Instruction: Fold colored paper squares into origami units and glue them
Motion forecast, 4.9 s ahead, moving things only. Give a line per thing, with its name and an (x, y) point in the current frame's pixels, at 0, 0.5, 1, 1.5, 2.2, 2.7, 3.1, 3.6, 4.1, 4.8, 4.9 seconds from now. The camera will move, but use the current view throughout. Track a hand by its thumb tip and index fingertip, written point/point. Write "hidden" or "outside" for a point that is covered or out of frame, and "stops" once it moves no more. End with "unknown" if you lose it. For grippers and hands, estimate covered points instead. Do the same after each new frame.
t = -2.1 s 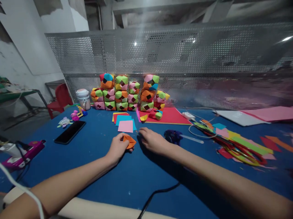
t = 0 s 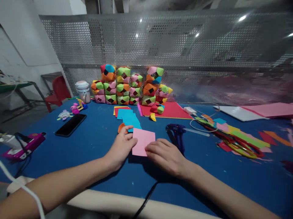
pink paper square: (143, 142) (148, 147) (147, 157) (148, 157) (150, 157) (149, 158) (147, 157) (146, 155) (146, 156) (149, 149) (151, 151)
left hand: (139, 139)/(136, 128) (141, 140)/(140, 135) (138, 146)/(142, 148) (138, 149)/(138, 154) (143, 156)/(142, 155) (151, 164)/(146, 163) (149, 162)/(145, 159) (145, 152)/(142, 150) (148, 153)/(146, 150) (147, 143)/(144, 143) (147, 143)/(145, 145)
right hand: (151, 157)/(146, 156) (153, 145)/(151, 134) (153, 151)/(146, 147) (154, 156)/(151, 157) (162, 159)/(162, 162) (159, 155)/(156, 155) (158, 156)/(156, 156) (157, 151)/(159, 154) (153, 157)/(154, 154) (159, 145)/(154, 130) (160, 146)/(154, 130)

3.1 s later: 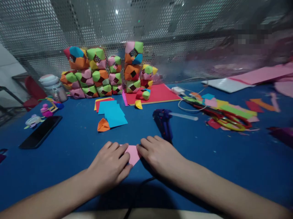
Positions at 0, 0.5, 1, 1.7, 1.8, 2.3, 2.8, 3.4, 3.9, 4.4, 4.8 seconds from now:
pink paper square: (132, 155) (131, 152) (130, 153) (134, 145) (135, 146) (134, 143) (135, 148) (134, 153) stops
left hand: (131, 164)/(128, 160) (126, 152)/(124, 149) (128, 153)/(128, 149) (126, 142)/(125, 142) (127, 142)/(126, 143) (124, 139)/(124, 136) (123, 146)/(129, 143) (122, 143)/(127, 143) (120, 145)/(125, 148) stops
right hand: (143, 152)/(141, 152) (140, 148)/(144, 149) (136, 157)/(138, 151) (141, 141)/(135, 124) (142, 142)/(135, 124) (140, 141)/(134, 128) (141, 146)/(133, 139) (140, 146)/(137, 150) (138, 156)/(137, 160) (140, 156)/(139, 162) (141, 157)/(141, 163)

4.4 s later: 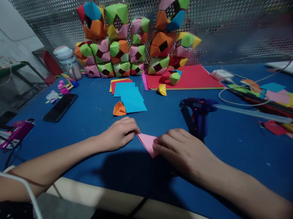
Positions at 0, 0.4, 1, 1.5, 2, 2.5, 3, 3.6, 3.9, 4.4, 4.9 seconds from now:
left hand: (135, 131)/(140, 136) (135, 132)/(140, 136) (135, 132)/(140, 136) (135, 132)/(140, 136) (145, 141)/(151, 142) (154, 150)/(145, 146) (152, 150)/(144, 146) (150, 150)/(138, 143) (151, 149)/(138, 143) (136, 138)/(134, 139) (143, 143)/(151, 135)
right hand: (160, 148)/(156, 153) (161, 149)/(158, 154) (161, 150)/(158, 154) (162, 153)/(161, 157) (162, 154)/(161, 159) (168, 155)/(163, 158) (172, 148)/(172, 155) (183, 139)/(185, 148) (167, 143)/(164, 147) (171, 141)/(164, 143) (163, 144)/(159, 141)

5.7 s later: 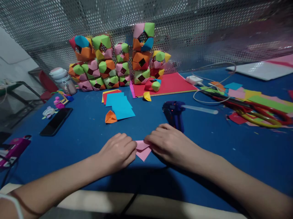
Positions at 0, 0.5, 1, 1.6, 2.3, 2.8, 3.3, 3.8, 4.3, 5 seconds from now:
pink paper square: (143, 150) (143, 136) (140, 135) (141, 141) (138, 136) (138, 139) (140, 143) (143, 149) (140, 146) (141, 148)
left hand: (136, 150)/(137, 148) (133, 137)/(135, 138) (136, 133)/(138, 136) (138, 139)/(137, 136) (135, 135)/(134, 129) (134, 135)/(135, 131) (136, 133)/(139, 133) (142, 142)/(145, 146) (141, 139)/(143, 142) (136, 139)/(140, 140)
right hand: (149, 144)/(146, 145) (147, 136)/(144, 122) (147, 136)/(141, 132) (148, 138)/(143, 139) (146, 134)/(144, 132) (146, 133)/(145, 131) (146, 131)/(142, 126) (144, 136)/(144, 140) (143, 139)/(143, 141) (147, 140)/(140, 143)

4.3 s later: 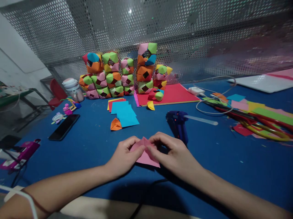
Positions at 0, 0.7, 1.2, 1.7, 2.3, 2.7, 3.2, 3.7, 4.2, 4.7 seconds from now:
left hand: (146, 147)/(148, 150) (141, 147)/(146, 147) (146, 148)/(147, 149) (141, 149)/(147, 147) (141, 145)/(149, 144) (144, 141)/(147, 143) (146, 144)/(149, 145) (146, 145)/(148, 148) (147, 146)/(147, 148) (145, 145)/(147, 150)

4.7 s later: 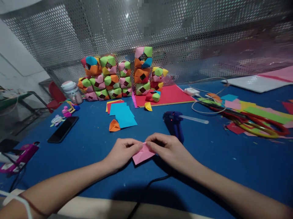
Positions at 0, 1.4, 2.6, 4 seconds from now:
right hand: (149, 143)/(146, 147) (146, 150)/(144, 152) (147, 149)/(141, 151) (148, 144)/(145, 146)

